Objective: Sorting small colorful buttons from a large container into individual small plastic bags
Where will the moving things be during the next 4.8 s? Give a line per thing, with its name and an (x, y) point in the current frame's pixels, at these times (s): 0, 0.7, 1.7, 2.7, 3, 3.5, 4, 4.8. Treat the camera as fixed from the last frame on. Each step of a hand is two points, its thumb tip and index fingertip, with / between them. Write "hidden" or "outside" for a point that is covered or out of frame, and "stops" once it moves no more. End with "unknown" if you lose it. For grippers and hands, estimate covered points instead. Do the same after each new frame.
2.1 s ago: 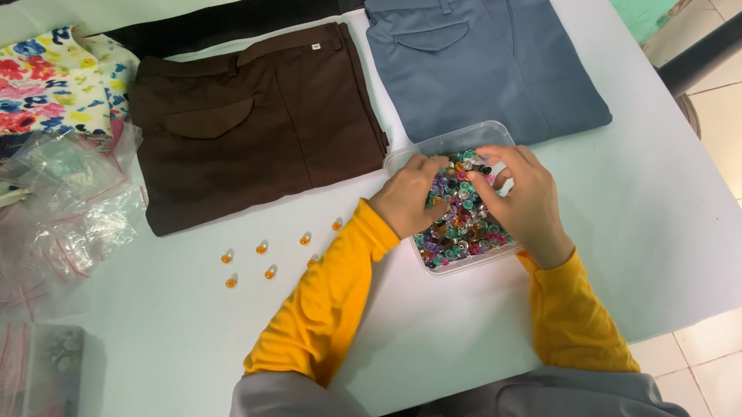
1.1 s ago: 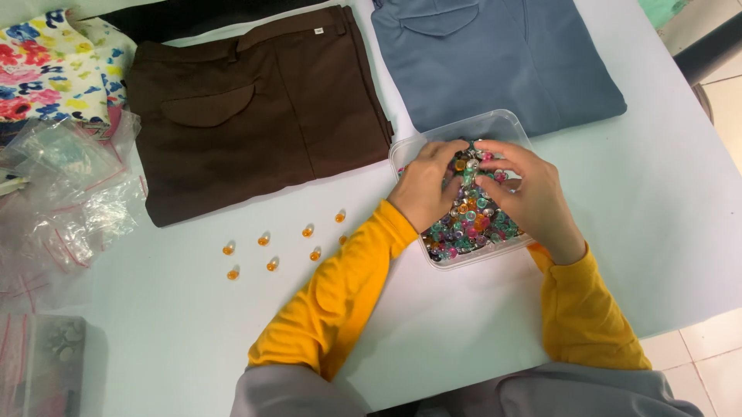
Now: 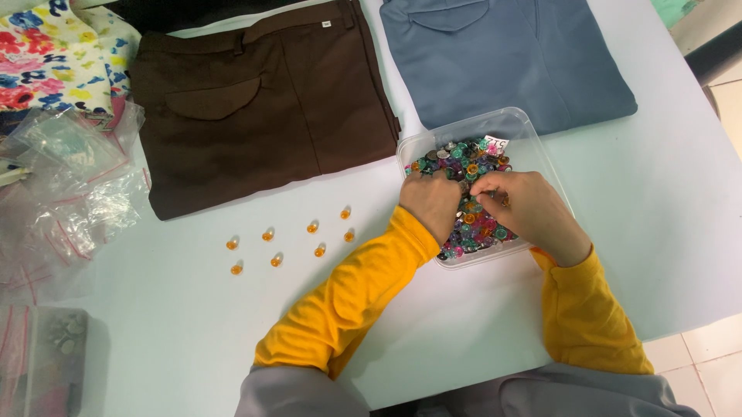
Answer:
orange button: hidden hidden (481, 176) (94, 285) (167, 289) (196, 287) hidden hidden
orange button: hidden hidden (486, 173) (330, 226) (214, 269) (212, 248) hidden hidden
left hand: (440, 198)/(446, 205) (448, 206)/(450, 208) (480, 178)/(477, 169) (118, 279)/(97, 263) (189, 283)/(179, 274) (215, 284)/(210, 275) (211, 283)/(199, 266) (155, 235)/(144, 216)
right hand: (481, 203)/(476, 197) (470, 220)/(472, 208) (486, 186)/(482, 167) (315, 240)/(299, 229) (207, 284)/(194, 280) (206, 260)/(202, 257) (197, 260)/(196, 251) (162, 238)/(151, 228)

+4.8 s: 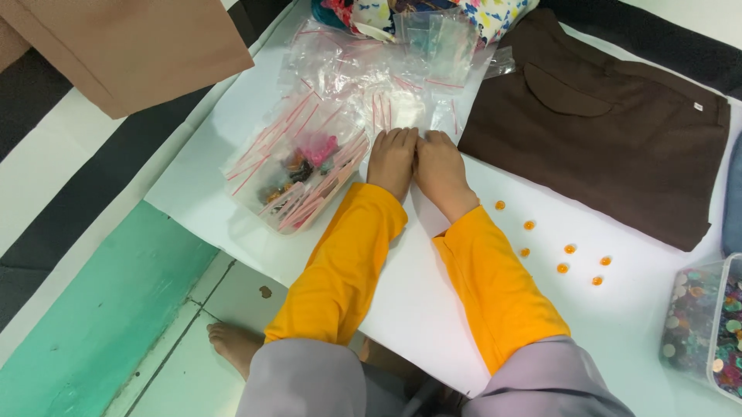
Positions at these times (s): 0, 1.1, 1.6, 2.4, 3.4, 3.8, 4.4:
small clear zip bag: (420, 130) (507, 202) (537, 176) (526, 204) (535, 203) (530, 201) (449, 141)
left hand: (408, 149)/(416, 130) (515, 201)/(525, 144) (499, 167)/(498, 127) (546, 230)/(553, 172) (543, 212)/(553, 174) (544, 212)/(547, 170) (443, 119)/(453, 105)
right hand: (421, 157)/(416, 143) (537, 206)/(547, 185) (567, 198)/(557, 199) (549, 219)/(556, 195) (550, 204)/(541, 211) (540, 216)/(535, 197) (460, 230)/(457, 208)

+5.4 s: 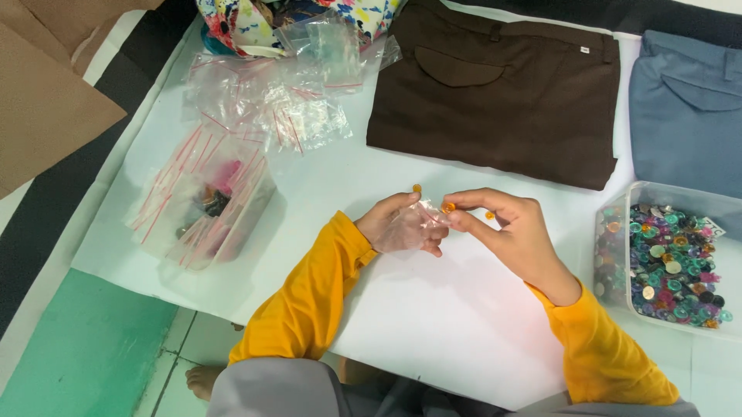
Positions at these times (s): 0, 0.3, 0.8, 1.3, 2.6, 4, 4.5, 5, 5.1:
small clear zip bag: (415, 225) (419, 232) (419, 230) (430, 238) (375, 177) (421, 234) (419, 218) (385, 182) (390, 184)
orange button: (450, 207) (447, 214) (425, 242) (431, 256) hidden hidden hidden hidden hidden
orange button: (416, 189) (416, 189) (416, 189) (416, 189) hidden (446, 211) hidden hidden hidden
left hand: (414, 193)/(451, 224) (428, 203)/(452, 228) (433, 200)/(451, 217) (443, 191)/(450, 224) (347, 142)/(398, 137) (426, 204)/(459, 213) (402, 175)/(451, 190) (362, 145)/(405, 149) (368, 149)/(410, 153)
right hand: (453, 217)/(449, 201) (457, 218)/(440, 208) (439, 229)/(441, 220) (445, 222)/(440, 226) (407, 225)/(400, 213) (443, 220)/(442, 204) (466, 186)/(455, 170) (435, 236)/(427, 224) (437, 238)/(430, 236)

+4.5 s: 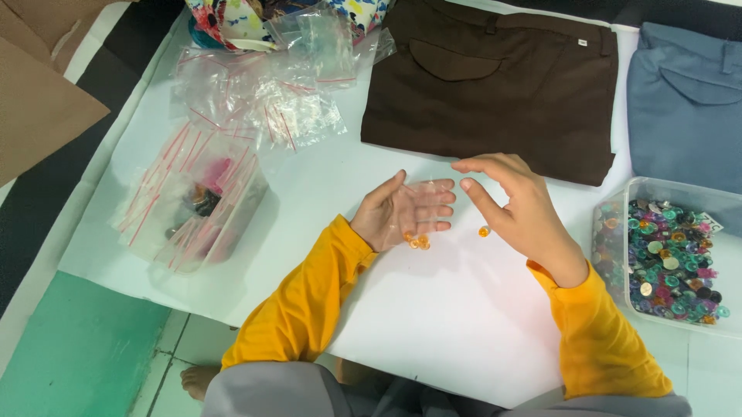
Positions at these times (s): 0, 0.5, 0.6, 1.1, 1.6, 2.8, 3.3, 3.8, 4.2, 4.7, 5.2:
small clear zip bag: (417, 214) (382, 178) (387, 180) (448, 226) (442, 213) (455, 240) (426, 198) (411, 183) (450, 226) (458, 242) (471, 229)
orange button: (523, 215) (523, 215) (523, 215) (523, 215) (523, 215) (523, 215) (523, 215) (515, 213) (506, 210) (482, 229) hidden
left hand: (399, 171)/(450, 186) (358, 140)/(402, 144) (364, 144)/(407, 148) (446, 199)/(482, 212) (427, 170)/(471, 190) (458, 215)/(489, 220) (405, 160)/(447, 160) (386, 147)/(427, 144) (443, 195)/(480, 201) (460, 220)/(490, 220) (456, 206)/(489, 212)
right hand: (466, 182)/(455, 165) (433, 232)/(425, 220) (435, 235)/(428, 233) (486, 209)/(476, 204) (503, 203)/(493, 185) (486, 225)/(475, 228) (527, 230)/(525, 196) (499, 243)/(493, 240) (504, 215)/(507, 205) (489, 228)/(488, 238) (489, 225)/(491, 218)

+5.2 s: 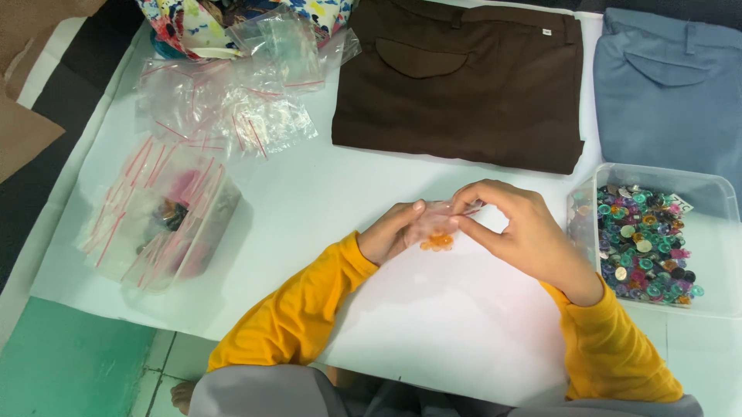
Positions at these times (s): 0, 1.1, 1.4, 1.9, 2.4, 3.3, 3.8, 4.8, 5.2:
small clear zip bag: (438, 225) (434, 183) (437, 179) (434, 184) (425, 193) (435, 177) (441, 178) (430, 171) (440, 176)
left hand: (424, 202)/(459, 207) (427, 200)/(427, 193) (434, 209)/(431, 200) (429, 210)/(422, 212) (423, 214)/(417, 208) (428, 204)/(427, 206) (426, 210)/(426, 197) stops
right hand: (453, 220)/(454, 213) (438, 195)/(437, 196) (434, 202)/(436, 198) (435, 204)/(435, 198) (429, 208)/(437, 204) (441, 210)/(440, 193) (450, 211)/(447, 192) (448, 196)/(441, 189) (444, 201)/(444, 195)

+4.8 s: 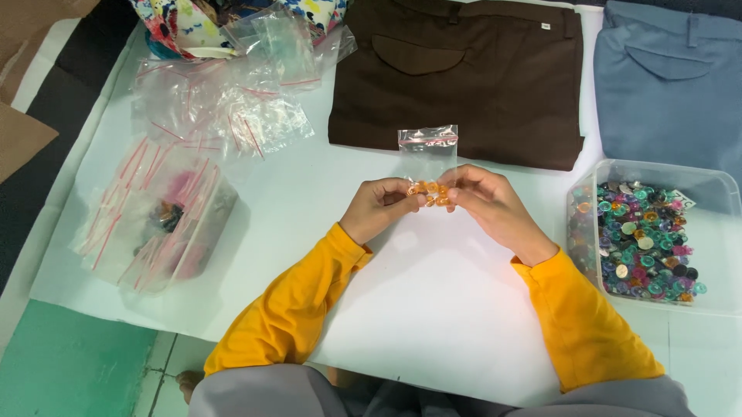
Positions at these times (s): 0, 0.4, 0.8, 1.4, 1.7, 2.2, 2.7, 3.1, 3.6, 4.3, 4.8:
small clear zip bag: (428, 167) (438, 172) (434, 176) (435, 175) (424, 170) (432, 179) (438, 174) (439, 178) (444, 180) (432, 212) (431, 214)
left hand: (429, 200)/(425, 196) (430, 208)/(428, 195) (424, 200)/(420, 197) (430, 209)/(423, 202) (425, 207)/(421, 196) (431, 205)/(430, 197) (427, 199)/(428, 194) (426, 200)/(428, 197) (427, 208)/(424, 192) (420, 195)/(418, 196) (414, 185)/(412, 189)
right hand: (447, 192)/(440, 185) (443, 197)/(442, 191) (440, 195)/(439, 192) (444, 197)/(444, 180) (443, 209)/(436, 185) (437, 209)/(437, 201) (440, 198)/(442, 190) (434, 206)/(435, 196) (433, 205)/(432, 196) (439, 196)/(439, 195) (449, 183)/(451, 195)

